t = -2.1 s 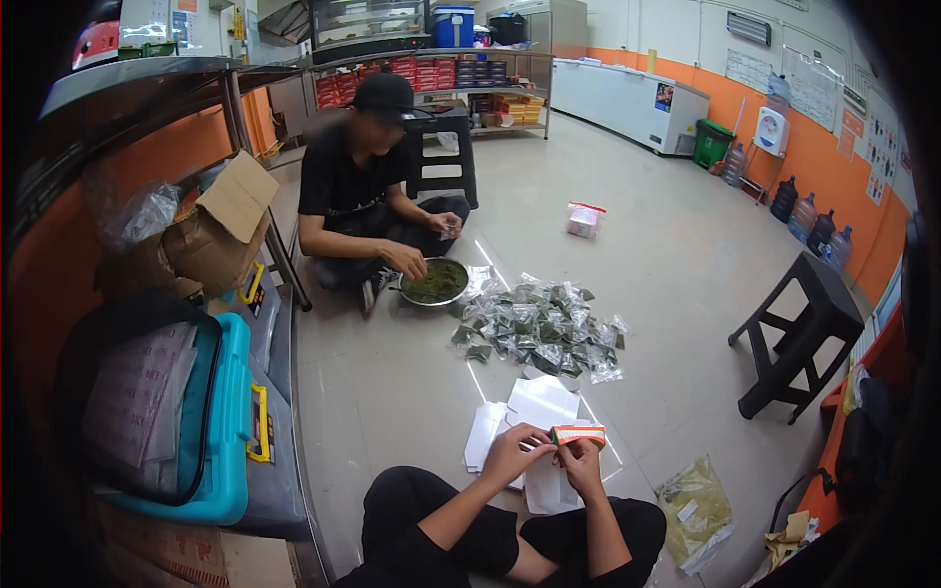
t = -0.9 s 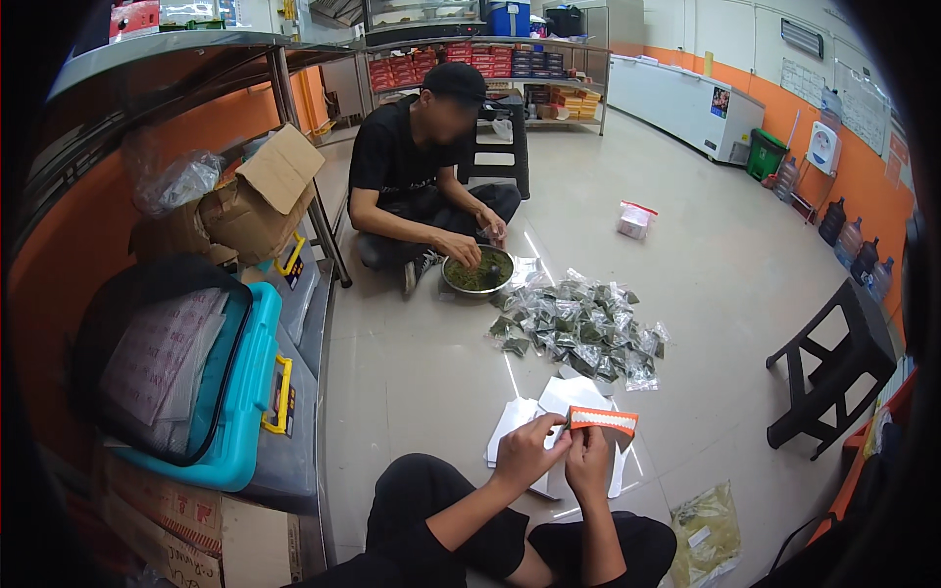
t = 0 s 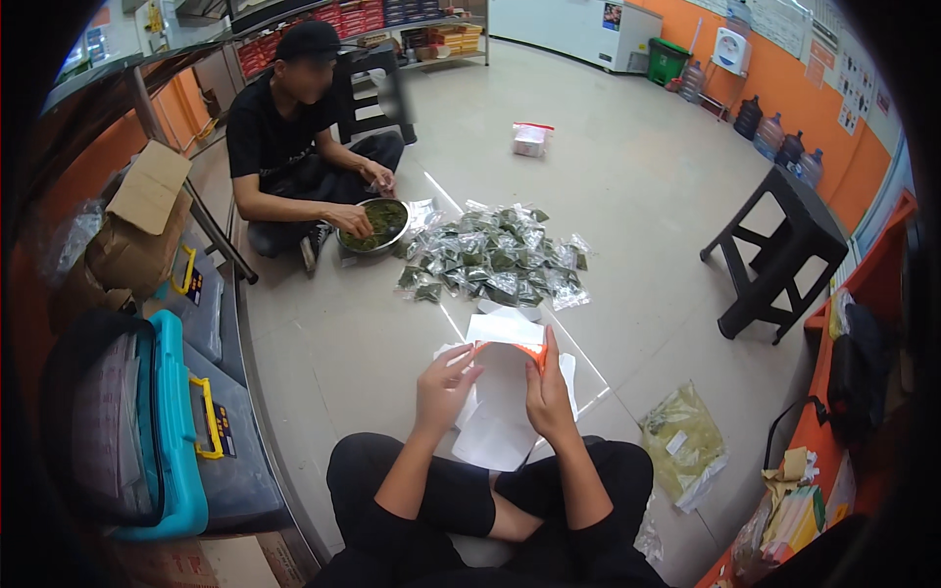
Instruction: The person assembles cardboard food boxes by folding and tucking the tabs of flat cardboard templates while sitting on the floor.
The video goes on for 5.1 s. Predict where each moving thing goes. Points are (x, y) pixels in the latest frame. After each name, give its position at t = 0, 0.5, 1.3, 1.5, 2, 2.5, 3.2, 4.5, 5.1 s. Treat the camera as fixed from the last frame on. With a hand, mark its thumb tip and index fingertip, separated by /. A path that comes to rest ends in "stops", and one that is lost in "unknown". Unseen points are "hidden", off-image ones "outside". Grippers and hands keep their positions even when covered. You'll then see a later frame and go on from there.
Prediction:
partly folded white, orange and green cardboard food box: (503, 400) (497, 431) (508, 414) (447, 356) (351, 345) (358, 339) (358, 339) (400, 356) (388, 358)
white cardboard box template with orange and green print: (504, 335) (504, 335) (504, 335) (504, 335) (504, 335) (504, 335) (508, 387) (494, 385) (493, 384)
left hand: (471, 368)/(470, 356) (472, 375)/(481, 368) (485, 374)/(484, 386) (411, 334)/(416, 342) (329, 319)/(307, 310) (462, 400)/(434, 369) (475, 404)/(453, 378) (416, 325)/(406, 321) (411, 334)/(406, 333)
right hand: (523, 365)/(546, 330) (517, 369)/(506, 367) (539, 353)/(528, 362) (561, 347)/(544, 347) (531, 354)/(521, 361) (515, 380)/(529, 385) (505, 394)/(529, 385) (504, 390)/(516, 389) (502, 391)/(516, 388)

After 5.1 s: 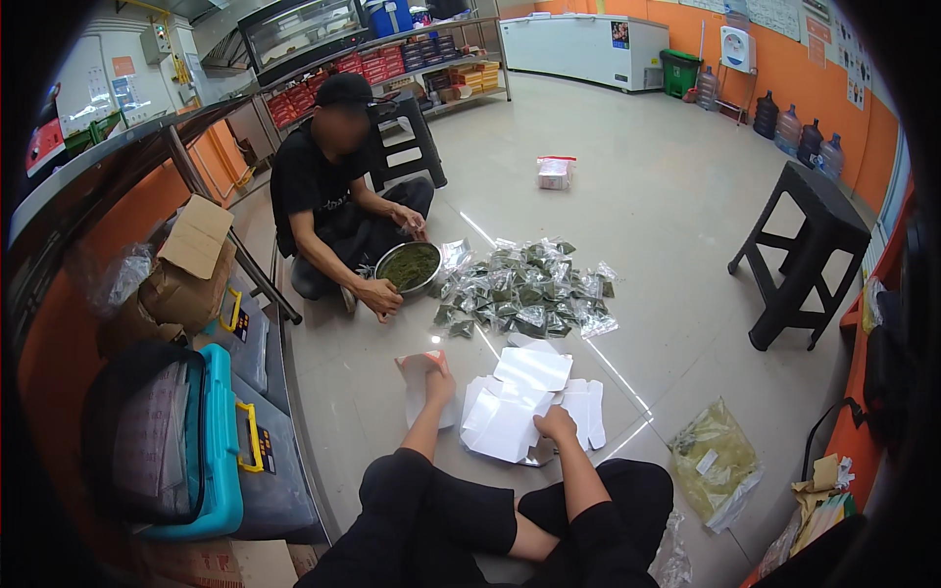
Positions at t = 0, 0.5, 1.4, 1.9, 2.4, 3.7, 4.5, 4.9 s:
partly folded white, orange and green cardboard food box: (425, 390) (433, 391) (409, 383) stops
white cardboard box template with orange and green print: (512, 409) (519, 409) (527, 402) (520, 380) (523, 371) (517, 359) (506, 358) (484, 352)
left hand: (448, 368)/(443, 367) (458, 401)/(440, 399) (461, 404)/(448, 405) (478, 374)/(454, 366) (506, 375)/(513, 366) (499, 369)/(490, 364) (533, 399)/(545, 388) (518, 373)/(524, 364)
right hand: (534, 419)/(548, 416) (538, 416)/(548, 411) (554, 394)/(561, 391) (571, 374)/(573, 370) (576, 365)/(571, 362) (533, 382)/(541, 381) (554, 368)/(541, 378) (534, 395)/(543, 363)

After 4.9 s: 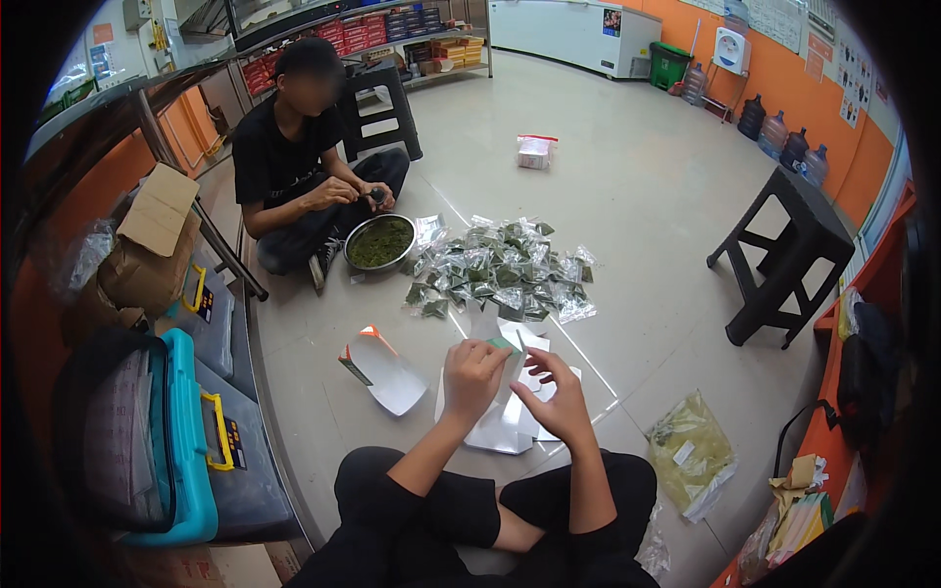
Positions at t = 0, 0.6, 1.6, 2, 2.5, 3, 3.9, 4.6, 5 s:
white cardboard box template with orange and green print: (500, 357) (528, 380) (540, 356) (533, 364) (530, 363) (528, 363) (535, 372) (529, 393) (563, 333)
left hand: (500, 361)/(507, 352) (517, 375)/(513, 370) (508, 370)/(510, 362) (514, 371)/(513, 369) (509, 370)/(508, 367) (511, 375)/(510, 370) (511, 382)/(512, 375) (504, 374)/(496, 371) (490, 364)/(499, 349)
right hand: (520, 385)/(529, 351) (556, 366)/(556, 357) (546, 364)/(549, 352) (527, 371)/(530, 374) (529, 371)/(528, 370) (525, 374)/(525, 373) (527, 379)/(528, 371) (539, 366)/(546, 351) (539, 379)/(542, 363)

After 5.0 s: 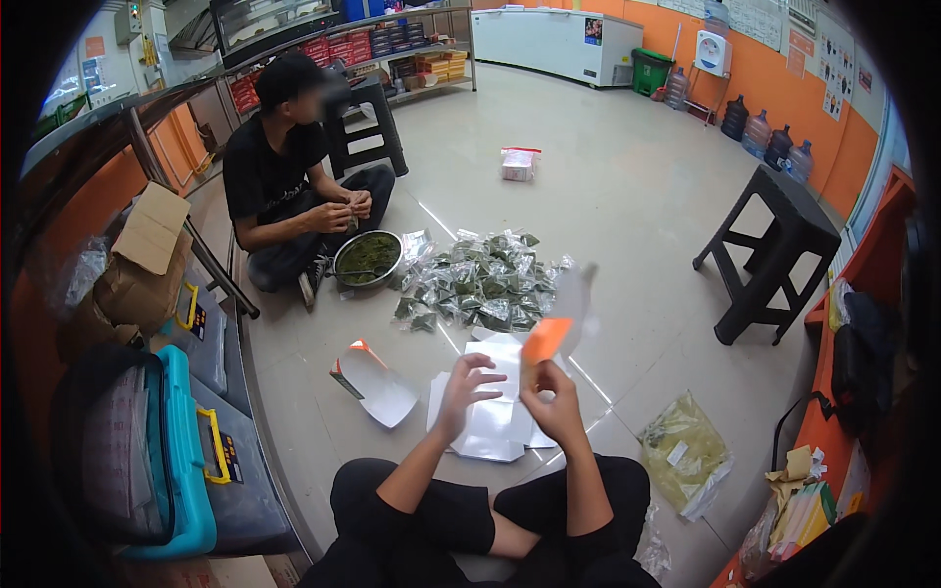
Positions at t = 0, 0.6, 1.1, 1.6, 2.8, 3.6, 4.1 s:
white cardboard box template with orange and green print: (550, 341) (492, 336) (491, 341) (494, 341) (515, 362) (514, 350) (522, 343)
left hand: (479, 373)/(488, 359) (487, 379)/(487, 381) (469, 366)/(477, 380) (481, 373)/(486, 386) stops
right hand: (528, 387)/(531, 371) (499, 412)/(497, 412) (490, 409)/(495, 403) (507, 390)/(512, 393) (501, 388)/(497, 394) (503, 384)/(499, 392) (504, 382)/(501, 387)

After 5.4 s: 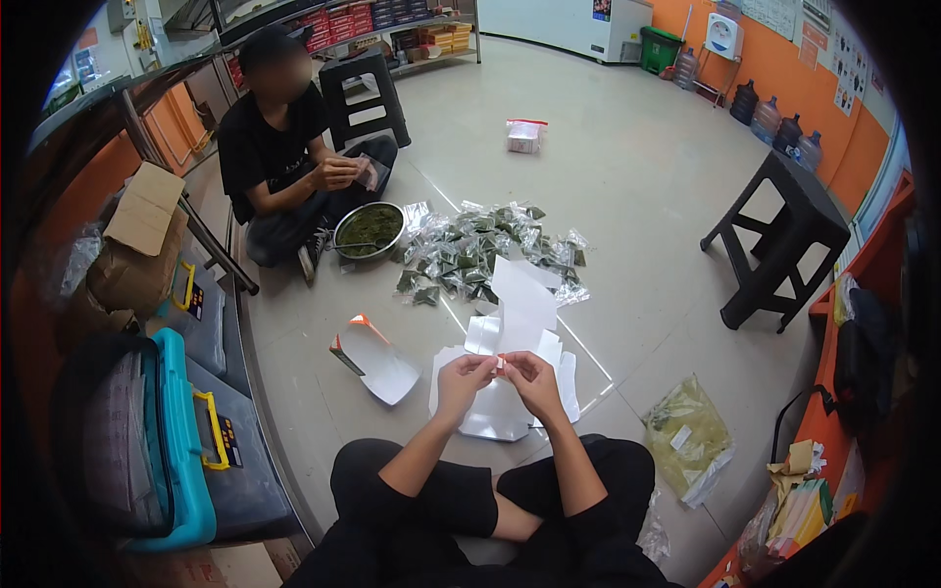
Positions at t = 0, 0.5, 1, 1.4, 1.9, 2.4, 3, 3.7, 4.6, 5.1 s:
white cardboard box template with orange and green print: (522, 326) (524, 325) (549, 320) (536, 309) (497, 333) (488, 367) (480, 361) (473, 362) (471, 364) (465, 365)
left hand: (492, 360)/(494, 361) (498, 362)/(498, 361) (504, 368)/(502, 365) (499, 362)/(493, 361) (483, 344)/(473, 339) (475, 344)/(478, 339) (503, 356)/(493, 350) (505, 357)/(505, 352) stops
right hand: (506, 365)/(502, 358) (507, 366)/(504, 359) (505, 369)/(510, 358) (559, 346)/(592, 325) (549, 361)/(534, 327) (524, 380)/(507, 359) (519, 359)/(523, 356) stops

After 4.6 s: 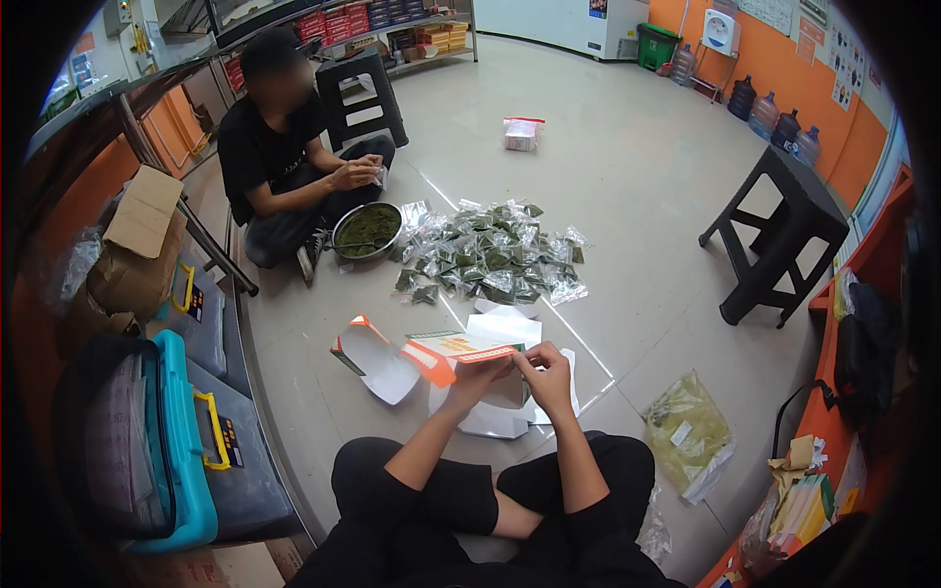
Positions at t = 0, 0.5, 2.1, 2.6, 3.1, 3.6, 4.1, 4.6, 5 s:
white cardboard box template with orange and green print: (468, 362) (462, 363) (499, 345) (543, 376) (544, 383) (538, 365) stops
left hand: (504, 356)/(506, 351) (504, 360)/(500, 350) (462, 344)/(447, 325) (490, 374)/(508, 350) (492, 376)/(514, 360) (492, 359)/(488, 352) stops
right hand: (517, 355)/(522, 360) (515, 358)/(519, 359) (528, 350)/(524, 366) (516, 346)/(508, 372) (538, 360)/(533, 373) (513, 351)/(515, 353) (499, 362)/(503, 361) (502, 356)/(501, 356) (509, 360)/(505, 354)

